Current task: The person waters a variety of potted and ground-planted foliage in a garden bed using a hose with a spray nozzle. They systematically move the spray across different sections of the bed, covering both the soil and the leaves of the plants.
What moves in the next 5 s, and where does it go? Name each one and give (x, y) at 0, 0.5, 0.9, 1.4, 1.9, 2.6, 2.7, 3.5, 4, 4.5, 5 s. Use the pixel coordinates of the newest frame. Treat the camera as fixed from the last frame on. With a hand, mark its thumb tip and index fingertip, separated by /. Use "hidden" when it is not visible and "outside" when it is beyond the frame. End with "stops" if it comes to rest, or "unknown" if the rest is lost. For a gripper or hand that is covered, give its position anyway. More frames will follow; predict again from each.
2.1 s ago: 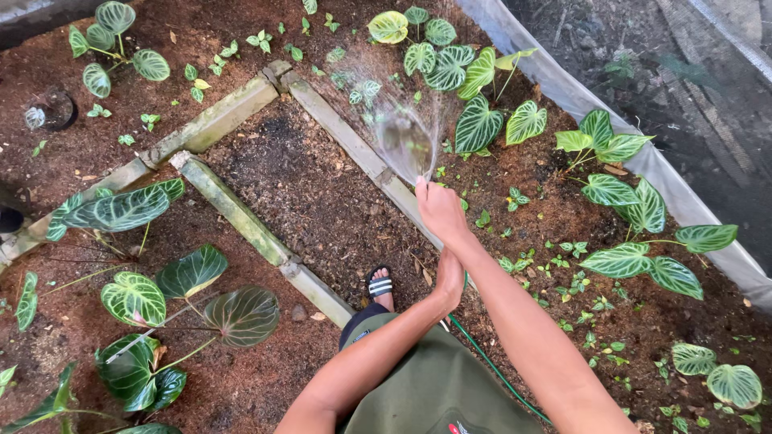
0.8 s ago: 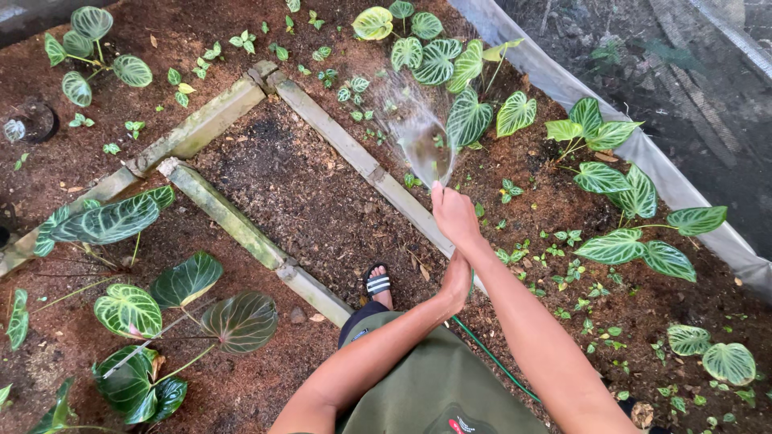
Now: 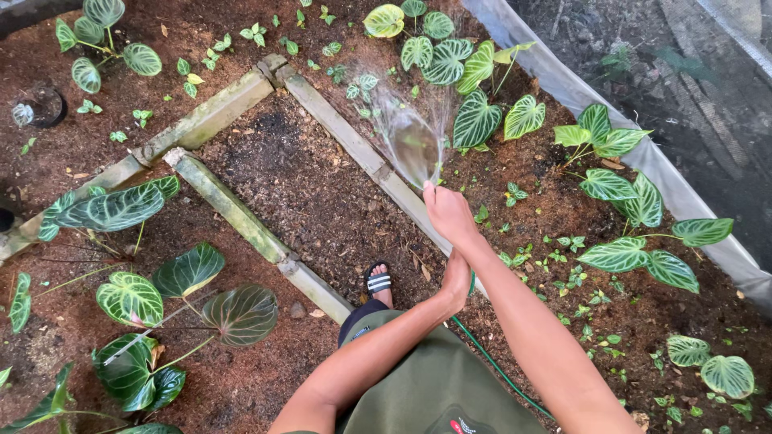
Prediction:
green garden hose: (472, 285) (472, 283) (471, 283) (477, 290) (472, 301) (489, 292) (498, 294) (526, 334) (535, 347) (534, 340) (533, 328)
left hand: (463, 239)/(473, 239) (464, 238)/(470, 235) (463, 238)/(469, 235) (465, 240)/(481, 248) (469, 256)/(479, 264) (473, 244)/(483, 259) (475, 247)/(487, 249) (507, 288)/(519, 295) (518, 303)/(529, 309) (528, 302)/(542, 322) (527, 306)/(534, 319)
right hand: (427, 183)/(433, 205) (423, 184)/(428, 205) (421, 185)/(428, 206) (421, 192)/(431, 216) (425, 198)/(430, 222) (430, 199)/(437, 218) (435, 204)/(444, 221) (464, 257)/(469, 266) (480, 267)/(484, 278) (503, 255)/(503, 268) (513, 254)/(507, 267)

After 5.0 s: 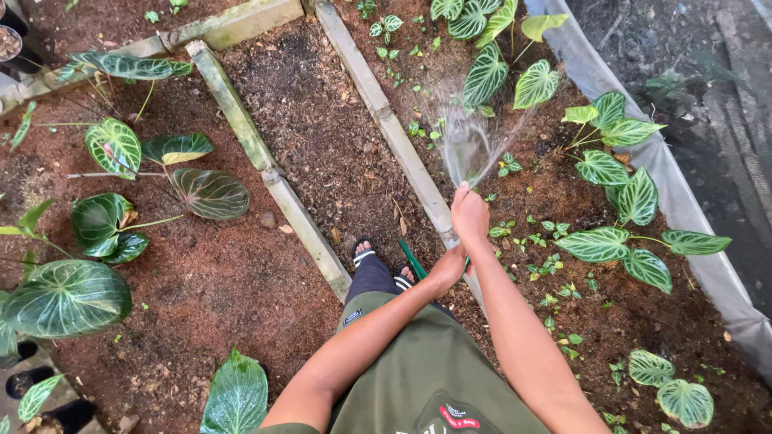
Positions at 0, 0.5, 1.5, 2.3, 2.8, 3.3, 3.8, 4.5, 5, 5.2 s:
green garden hose: (466, 265) (461, 253) (448, 192) (410, 195) (406, 190) (409, 176) (392, 174) (387, 187) (388, 189) (395, 176)
left hand: (466, 244)/(471, 261) (460, 235)/(464, 251) (454, 175)/(451, 197) (438, 151)/(439, 175) (431, 150)/(429, 171) (428, 137)/(429, 162) (426, 123)/(428, 145) (432, 142)/(424, 167) (430, 134)/(424, 162) (428, 127)/(427, 152)
right hand: (464, 184)/(459, 203) (463, 174)/(457, 191) (467, 108)/(459, 130) (449, 87)/(441, 113) (444, 82)/(435, 109) (441, 71)/(433, 98) (448, 58)/(439, 83) (466, 90)/(452, 114) (451, 76)/(439, 104) (446, 61)/(437, 91)

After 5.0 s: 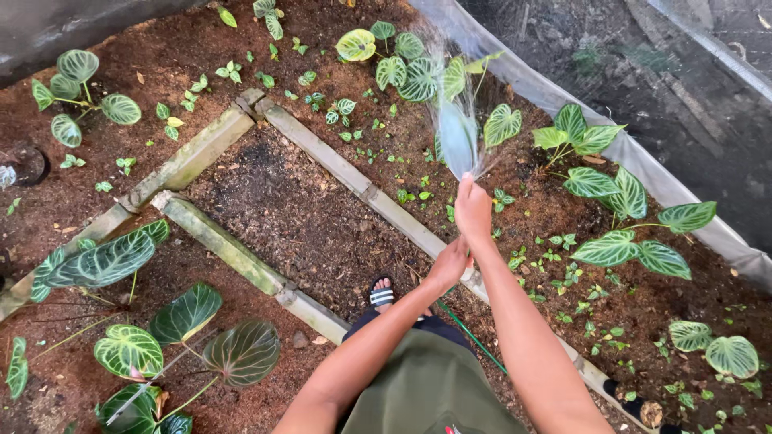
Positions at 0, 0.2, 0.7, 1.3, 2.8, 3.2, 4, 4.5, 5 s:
green garden hose: (449, 301) (450, 285) (439, 263) (397, 229) (328, 148) (351, 149) (362, 169) (340, 175) (335, 172)
left hand: (467, 233)/(468, 257) (461, 225)/(466, 246) (447, 209)/(452, 227) (401, 203)/(411, 212) (322, 128)/(330, 149) (346, 132)/(348, 161) (356, 153)/(366, 174) (331, 139)/(343, 159) (327, 138)/(337, 153)
right hand: (468, 175)/(460, 198) (458, 163)/(454, 188) (445, 146)/(440, 166) (391, 148)/(391, 167) (313, 59)/(313, 90) (351, 80)/(344, 108) (352, 97)/(350, 126) (312, 91)/(319, 115) (299, 84)/(311, 112)

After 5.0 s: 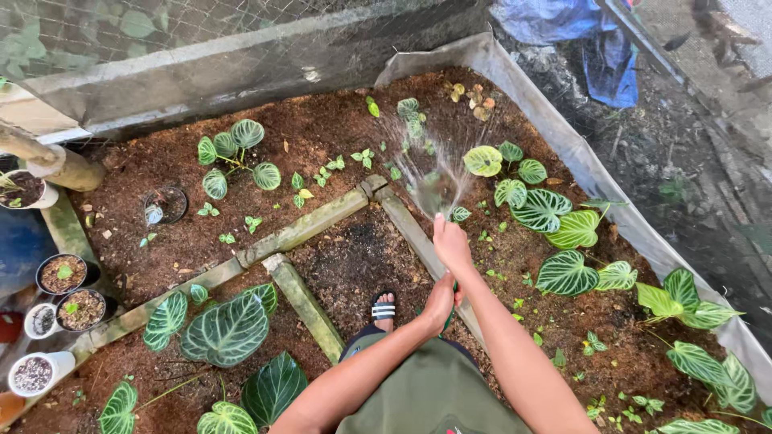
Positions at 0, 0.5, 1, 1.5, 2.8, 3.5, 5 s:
green garden hose: (451, 309) (447, 308) (447, 305) (451, 306) (459, 316) (459, 318) (480, 338)
left hand: (450, 271)/(458, 291) (443, 264)/(454, 283) (440, 260)/(452, 277) (447, 262)/(458, 281) (454, 275)/(465, 296) (453, 275)/(463, 295) (468, 297)/(480, 315)
right hand: (439, 214)/(438, 237) (429, 209)/(427, 230) (424, 204)/(424, 226) (435, 207)/(433, 225) (442, 222)/(440, 243) (435, 221)/(436, 243) (436, 250)/(442, 269)

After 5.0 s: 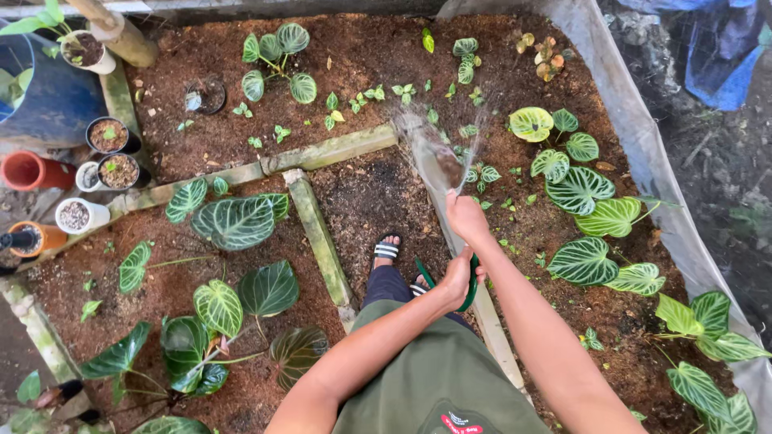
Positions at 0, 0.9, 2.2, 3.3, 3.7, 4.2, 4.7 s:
green garden hose: (472, 285) (458, 281) (442, 286) (438, 286) (439, 285) (457, 286) (465, 286)
left hand: (471, 244)/(478, 262) (451, 248)/(464, 259) (427, 247)/(440, 261) (422, 247)/(434, 262) (428, 244)/(441, 261) (458, 253)/(466, 271) (469, 252)/(477, 272)
right hand: (452, 191)/(453, 213) (429, 194)/(432, 214) (389, 201)/(401, 221) (381, 204)/(394, 221) (397, 198)/(405, 217) (443, 196)/(445, 217) (461, 195)/(460, 215)

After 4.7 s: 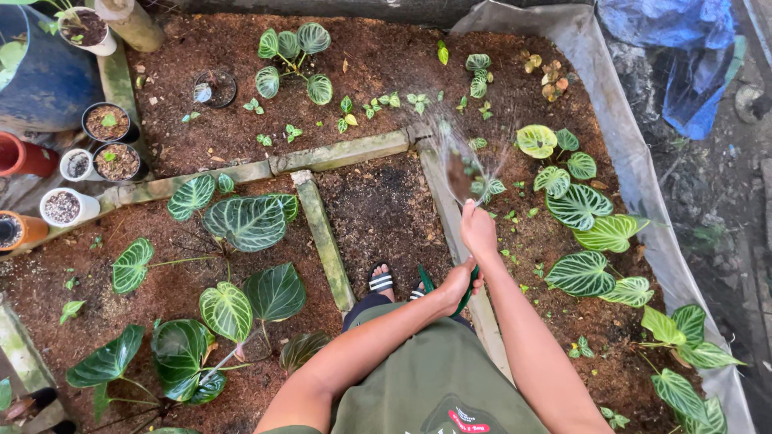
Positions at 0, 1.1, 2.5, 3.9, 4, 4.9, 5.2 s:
green garden hose: (468, 289) (459, 289) (449, 270) (456, 272) (458, 272) (486, 281) (496, 283)
left hand: (472, 257)/(479, 277) (458, 255)/(468, 271) (443, 234)/(452, 250) (460, 236)/(467, 255) (462, 237)/(469, 256) (497, 249)/(498, 274) (507, 253)/(507, 279)
right hand: (470, 200)/(466, 221) (443, 201)/(445, 220) (425, 176)/(424, 196) (454, 175)/(447, 195) (456, 177)/(451, 197) (515, 192)/(500, 211) (532, 198)/(514, 216)

